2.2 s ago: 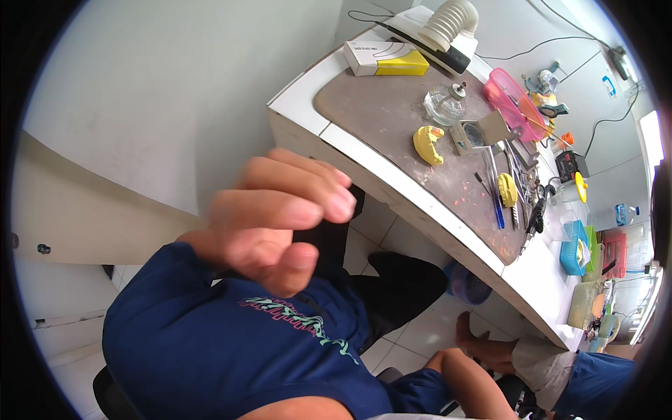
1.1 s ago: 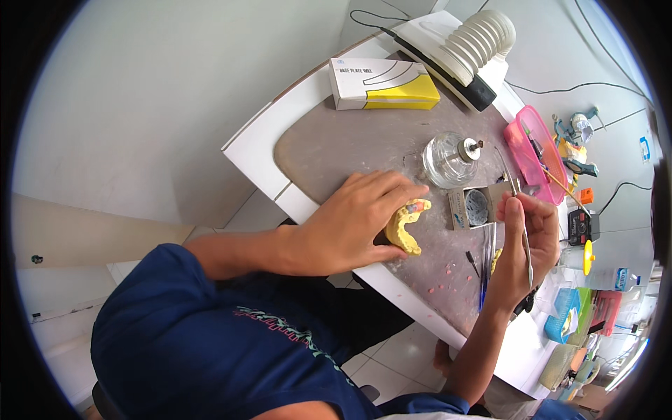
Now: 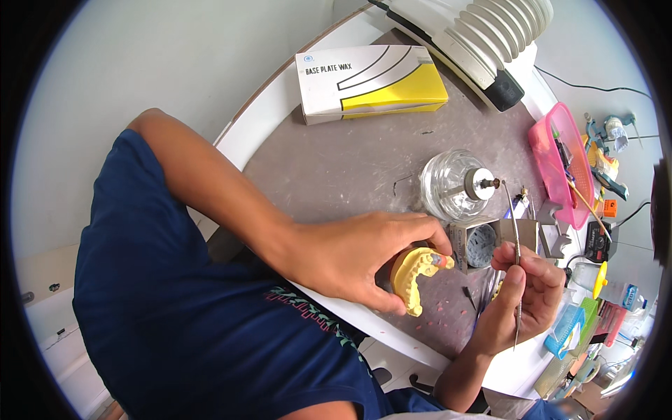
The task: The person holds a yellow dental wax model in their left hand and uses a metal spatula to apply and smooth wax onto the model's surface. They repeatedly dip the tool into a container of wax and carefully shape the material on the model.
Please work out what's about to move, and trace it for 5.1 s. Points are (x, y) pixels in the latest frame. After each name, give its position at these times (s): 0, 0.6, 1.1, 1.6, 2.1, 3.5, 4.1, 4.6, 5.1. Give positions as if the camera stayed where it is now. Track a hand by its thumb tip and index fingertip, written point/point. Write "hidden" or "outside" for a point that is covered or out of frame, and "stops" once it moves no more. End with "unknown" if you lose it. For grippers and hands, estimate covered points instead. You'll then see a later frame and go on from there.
yellow dental model with wax: (413, 274) (415, 271) (419, 265) (419, 263) (420, 262) (418, 261) (420, 258) (420, 257) (423, 250)
metal wax spatula: (518, 262) (507, 249) (514, 249) (512, 266) (510, 265) (514, 266) stops
left hand: (404, 308)/(449, 256) (403, 301)/(451, 250) (405, 296)/(450, 245) (409, 300)/(453, 246) (408, 296)/(456, 246) (411, 295)/(451, 243) (414, 292)/(451, 244) (414, 290)/(454, 240) (415, 285)/(451, 234)
right hand: (516, 267)/(529, 260) (495, 254)/(510, 247) (500, 260)/(520, 252) (508, 273)/(522, 260) (509, 269)/(519, 257) (513, 275)/(524, 263) stops

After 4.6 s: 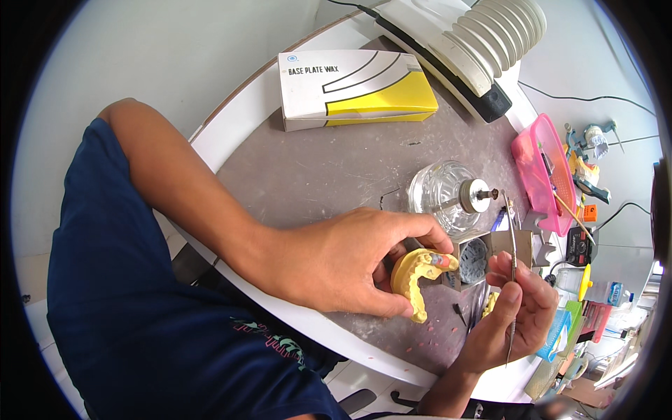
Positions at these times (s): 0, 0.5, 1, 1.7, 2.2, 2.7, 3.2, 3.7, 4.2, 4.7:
metal wax spatula: (513, 274) (514, 273) (514, 271) (513, 266) (526, 272) (493, 311) (486, 307) stops
right hand: (513, 285)/(524, 271) (512, 285)/(523, 271) (510, 279)/(525, 267) (504, 274)/(523, 261) (511, 276)/(535, 263) (485, 304)/(498, 304) (479, 302)/(491, 302) stops

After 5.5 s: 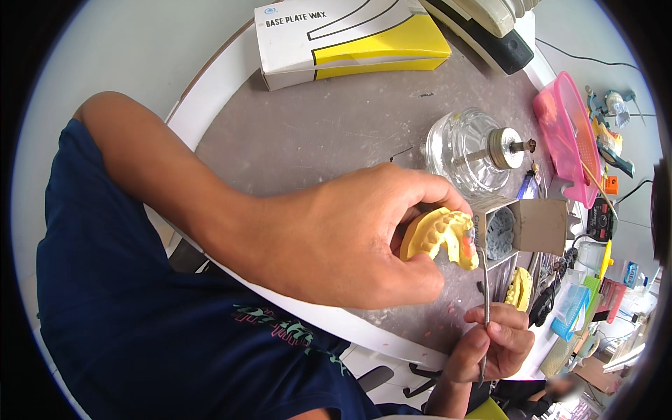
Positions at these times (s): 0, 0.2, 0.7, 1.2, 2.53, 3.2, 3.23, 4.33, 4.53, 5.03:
metal wax spatula: (487, 313) (484, 308) (480, 307) (478, 306) (519, 293) (483, 301) (483, 301) (479, 303) (497, 315) (560, 243)
left hand: (418, 285)/(460, 222) (418, 284)/(460, 224) (419, 286)/(457, 225) (419, 286)/(457, 225) (416, 280)/(458, 218) (432, 275)/(458, 219) (432, 274)/(458, 220) unknown
right hand: (473, 329)/(493, 324) (472, 326)/(492, 318) (469, 328)/(488, 320) (468, 330)/(489, 321) (519, 296)/(528, 297) (471, 321)/(489, 310) (471, 321)/(489, 311) (471, 320)/(486, 313) (485, 329)/(508, 318) (562, 261)/(570, 250)

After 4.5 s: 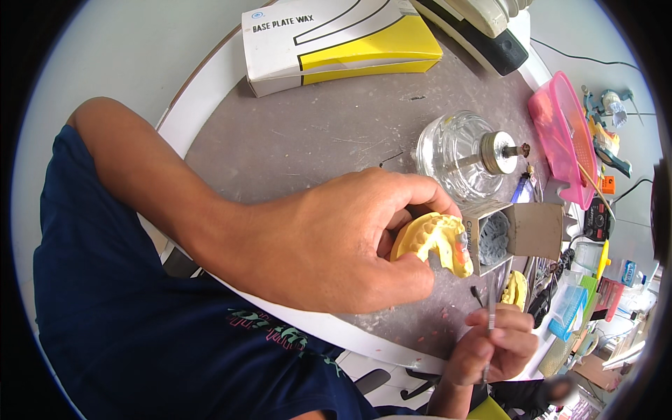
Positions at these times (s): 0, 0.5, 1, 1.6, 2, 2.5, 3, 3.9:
metal wax spatula: (491, 320) (556, 248) (563, 263) (512, 298) (516, 294) (564, 248) (494, 306) (481, 302)
right hand: (480, 335)/(503, 324) (558, 267)/(566, 255) (560, 278)/(569, 270) (507, 287)/(517, 292) (512, 286)/(523, 291) (569, 261)/(573, 260) (481, 323)/(506, 315) (467, 319)/(490, 314)

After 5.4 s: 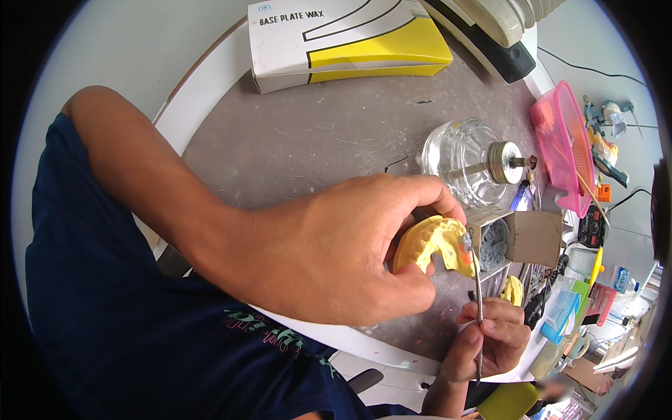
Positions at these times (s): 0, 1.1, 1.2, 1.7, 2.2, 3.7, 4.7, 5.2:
metal wax spatula: (480, 309) (481, 309) (481, 309) (483, 308) (481, 307) (563, 275) (508, 294) (567, 283)
right hand: (465, 326)/(487, 321) (466, 325)/(488, 323) (466, 325)/(488, 323) (468, 325)/(489, 322) (465, 324)/(486, 321) (559, 286)/(568, 282) (500, 290)/(514, 294) (575, 294)/(572, 291)

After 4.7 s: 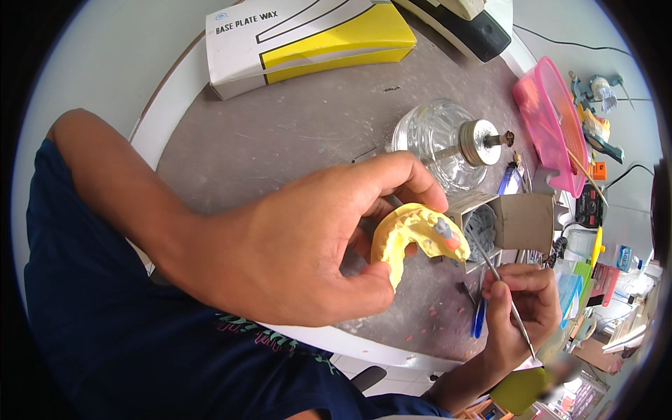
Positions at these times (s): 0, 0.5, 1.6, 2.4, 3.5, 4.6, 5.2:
yellow dental model with wax: (415, 232) (415, 227) (415, 227) (415, 228) (411, 248) (426, 238) (434, 246)
metal wax spatula: (502, 285) (565, 270) (481, 304) (515, 307) (512, 293) (510, 288) (567, 253)
left hand: (380, 272)/(432, 211) (393, 278)/(435, 213) (391, 274)/(435, 212) (390, 275)/(435, 214) (400, 306)/(444, 223) (404, 276)/(451, 202) (398, 270)/(458, 211)
right hand: (494, 281)/(509, 284) (574, 283)/(571, 278) (470, 322)/(493, 314) (505, 333)/(524, 315) (509, 283)/(519, 285) (503, 281)/(516, 280) (575, 258)/(576, 254)

